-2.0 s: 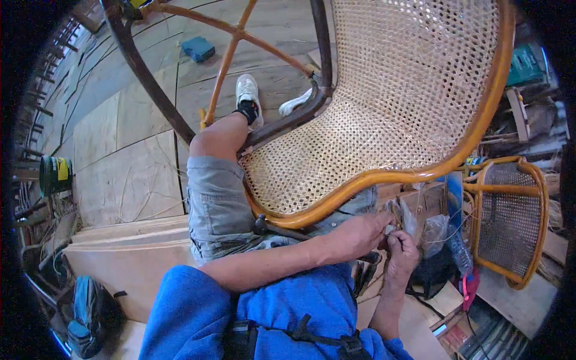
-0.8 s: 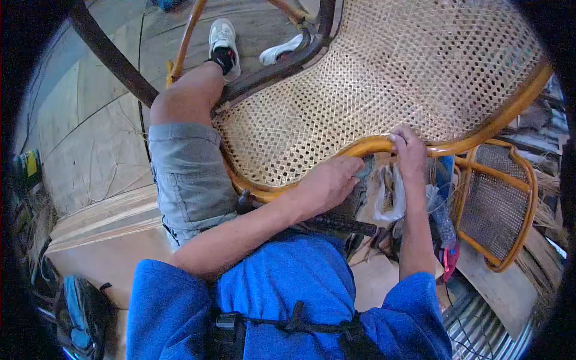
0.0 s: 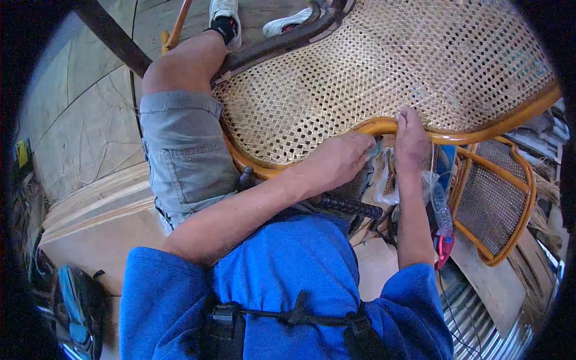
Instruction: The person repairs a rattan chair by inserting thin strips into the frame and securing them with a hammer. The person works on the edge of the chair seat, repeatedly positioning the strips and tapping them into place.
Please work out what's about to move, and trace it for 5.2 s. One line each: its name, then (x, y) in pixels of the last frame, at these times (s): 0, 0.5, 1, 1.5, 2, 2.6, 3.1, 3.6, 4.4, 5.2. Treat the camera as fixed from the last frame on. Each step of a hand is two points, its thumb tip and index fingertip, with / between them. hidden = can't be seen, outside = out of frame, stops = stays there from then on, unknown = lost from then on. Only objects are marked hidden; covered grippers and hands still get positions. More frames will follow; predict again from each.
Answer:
thin rattan strip: (432, 153) (435, 152) (437, 152) hidden hidden hidden hidden hidden (442, 133) (431, 133)
left hand: (365, 157)/(369, 144) (368, 155)/(370, 146) (367, 151)/(370, 144) (369, 149)/(370, 140) (369, 147)/(371, 138) (369, 147)/(369, 139) (367, 145)/(368, 137) (365, 145)/(367, 136) (377, 118)/(365, 117) (381, 114)/(371, 106)
right hand: (400, 117)/(404, 111) (398, 117)/(399, 110) (400, 121)/(399, 112) (403, 120)/(403, 114) (401, 124)/(400, 118) (402, 121)/(402, 119) (402, 118)/(401, 115) (402, 120)/(403, 121) (402, 115)/(409, 120) (388, 163)/(391, 155)

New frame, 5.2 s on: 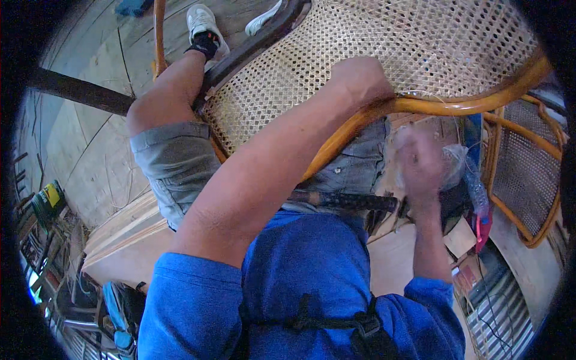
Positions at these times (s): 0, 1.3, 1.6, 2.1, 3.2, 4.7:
hammer with black grip: (319, 198) (420, 152) (415, 149) (419, 148) (408, 212) (427, 178)
dark metal pliers: hidden (384, 211) (384, 211) (384, 211) hidden (382, 99)
left hand: (383, 92)/(372, 85) (386, 91)/(364, 85) (383, 89)/(365, 85) (383, 90)/(365, 87) (387, 205)/(397, 187) (377, 116)/(370, 96)
right hand: (396, 148)/(399, 138) (412, 155)/(413, 160) (409, 152)/(413, 154) (410, 153)/(413, 153) (408, 207)/(410, 206) (409, 185)/(409, 182)

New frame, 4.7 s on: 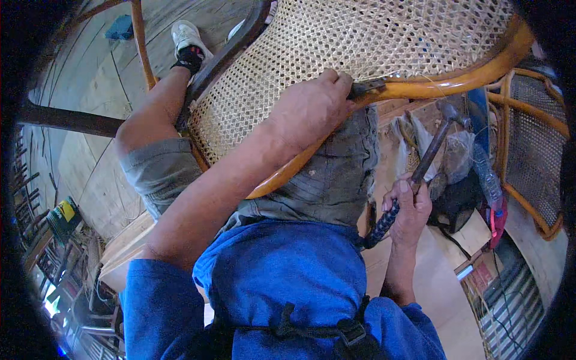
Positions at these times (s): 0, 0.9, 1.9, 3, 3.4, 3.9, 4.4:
hammer with black grip: (419, 173) (419, 154) (422, 150) (381, 217) stops
left hand: (354, 108)/(344, 88) (359, 98)/(339, 94) (361, 100)/(339, 97) (370, 191)/(370, 185) (381, 194)/(380, 188) (384, 207)/(388, 200) (363, 111)/(354, 104)
right hand: (402, 182)/(403, 178) (405, 166)/(404, 164) (410, 157)/(411, 158) (408, 109)/(408, 87) (389, 110)/(387, 88) (376, 100)/(384, 88) (397, 143)/(397, 144)

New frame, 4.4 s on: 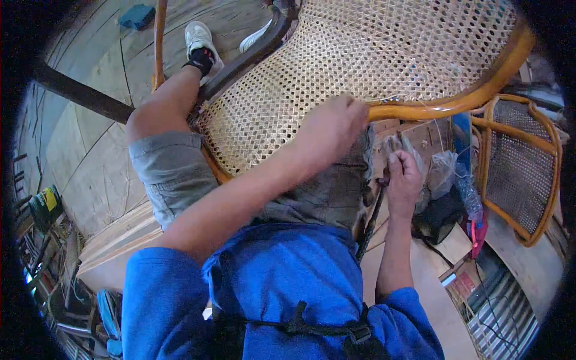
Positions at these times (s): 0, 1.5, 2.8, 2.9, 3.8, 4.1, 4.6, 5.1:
thin rattan strip: (432, 113) (432, 113) (432, 113) (432, 113) (432, 113) (425, 109) (440, 134) (442, 129)
left hand: (364, 127)/(357, 121) (368, 108)/(376, 99) (372, 103)/(373, 96) (371, 102)/(373, 96) (318, 110)/(315, 104) (318, 113)/(315, 108) (322, 111)/(317, 109) (322, 111)/(317, 108)
right hand: (390, 157)/(389, 158) (377, 181)/(373, 181) (395, 180)/(397, 177) (394, 178)/(396, 174) (410, 171)/(414, 165) (404, 119)/(404, 116) (398, 103)/(397, 97) (393, 102)/(394, 96)

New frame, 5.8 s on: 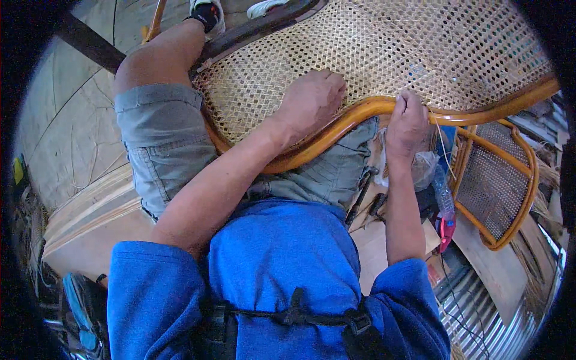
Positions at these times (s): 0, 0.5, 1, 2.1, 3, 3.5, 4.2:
right hand: (399, 97)/(402, 94) (400, 96)/(402, 92) (408, 99)/(407, 93) (409, 99)/(408, 90) (408, 99)/(412, 101) (403, 95)/(407, 97) (403, 98)/(406, 93)

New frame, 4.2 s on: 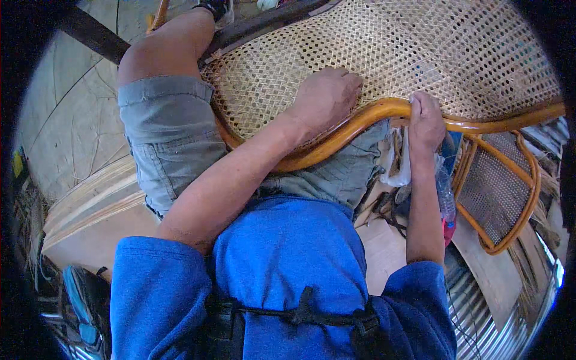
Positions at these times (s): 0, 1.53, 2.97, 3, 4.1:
left hand: (358, 92)/(355, 85) (404, 97)/(404, 90) (396, 101)/(406, 94) (396, 101)/(406, 93) (391, 105)/(402, 97)
right hand: (415, 101)/(418, 95) (407, 121)/(408, 107) (407, 122)/(414, 110) (408, 121)/(414, 110) (404, 126)/(406, 106)

